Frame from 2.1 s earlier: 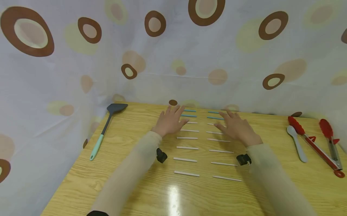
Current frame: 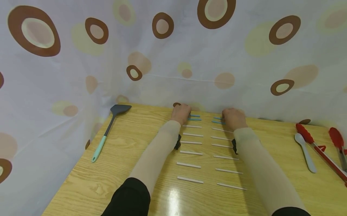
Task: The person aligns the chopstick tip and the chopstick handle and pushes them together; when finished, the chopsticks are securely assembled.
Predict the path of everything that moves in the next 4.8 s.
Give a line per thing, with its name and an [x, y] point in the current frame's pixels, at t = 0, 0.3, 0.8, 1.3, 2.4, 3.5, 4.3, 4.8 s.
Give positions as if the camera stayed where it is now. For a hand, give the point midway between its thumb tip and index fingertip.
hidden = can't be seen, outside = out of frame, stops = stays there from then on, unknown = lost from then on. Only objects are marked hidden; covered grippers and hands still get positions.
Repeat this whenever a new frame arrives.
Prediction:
blue chopstick handle: [192, 116] [194, 111] [201, 113] [200, 115] [203, 122] [204, 122] [208, 124] [208, 124]
blue chopstick tip: [221, 119] [220, 115] [220, 112] [222, 118] [221, 122] stops
left hand: [191, 115] [192, 111] [198, 112] [199, 116] [203, 123] [206, 122] [208, 124] [209, 124]
right hand: [226, 118] [228, 115] [226, 113] [228, 120] [227, 125] stops

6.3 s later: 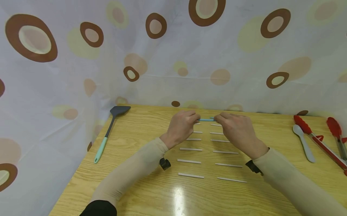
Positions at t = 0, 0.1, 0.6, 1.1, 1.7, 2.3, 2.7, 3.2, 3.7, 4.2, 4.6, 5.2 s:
blue chopstick handle: [202, 120] [202, 120] [195, 120] [188, 120] [154, 136] [138, 140] [132, 140] [129, 141] stops
blue chopstick tip: [213, 120] [213, 120] [210, 124] [196, 114] [165, 116] [145, 121] [138, 122] [136, 124] stops
blue chopstick tip: [213, 118] [213, 118] [213, 118] [213, 118] [213, 118] [213, 118] [213, 118] [213, 118] [219, 120] [221, 119] [222, 115] [216, 114]
left hand: [203, 121] [203, 121] [208, 125] [190, 124] [163, 123] [146, 125] [141, 125] [140, 126] [139, 128] [139, 127] [146, 122] [174, 116]
right hand: [220, 121] [221, 120] [216, 122] [213, 116] [222, 116] [221, 118] [221, 118] [222, 119] [223, 120] [225, 118] [226, 117] [221, 114]

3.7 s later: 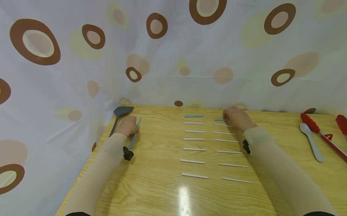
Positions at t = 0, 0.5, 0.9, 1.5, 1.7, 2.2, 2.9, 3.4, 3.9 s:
blue chopstick handle: [194, 116] [194, 116] [194, 116] [194, 116] [194, 116] [194, 116] [197, 118] [199, 110] [195, 109]
blue chopstick tip: [221, 120] [223, 119] [224, 115] [218, 114] [216, 114] [214, 115] [214, 116] [220, 115] [220, 112]
left hand: [142, 128] [142, 128] [149, 122] [176, 116] [187, 115] [199, 115] [197, 117] [200, 112] [197, 110]
right hand: [226, 120] [228, 117] [230, 117] [224, 114] [223, 115] [222, 116] [222, 117] [226, 116] [224, 113]

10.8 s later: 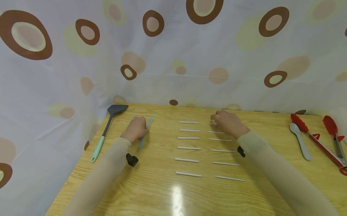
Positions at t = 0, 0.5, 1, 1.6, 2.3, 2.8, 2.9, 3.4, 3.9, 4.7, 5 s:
blue chopstick tip: [150, 122] [142, 125] stops
white chopstick tip: [215, 124] [215, 124] [215, 124] [216, 126] [209, 118] [206, 119] [206, 120] [206, 121] [207, 121] [205, 117] [205, 116]
left hand: [151, 131] [144, 133] [145, 130] [146, 130] [167, 121] [190, 119] [192, 120] [195, 121] [194, 119] stops
right hand: [215, 123] [216, 125] [216, 125] [218, 125] [215, 119] [212, 119] [212, 120] [211, 122] [213, 121] [210, 119] [209, 118]

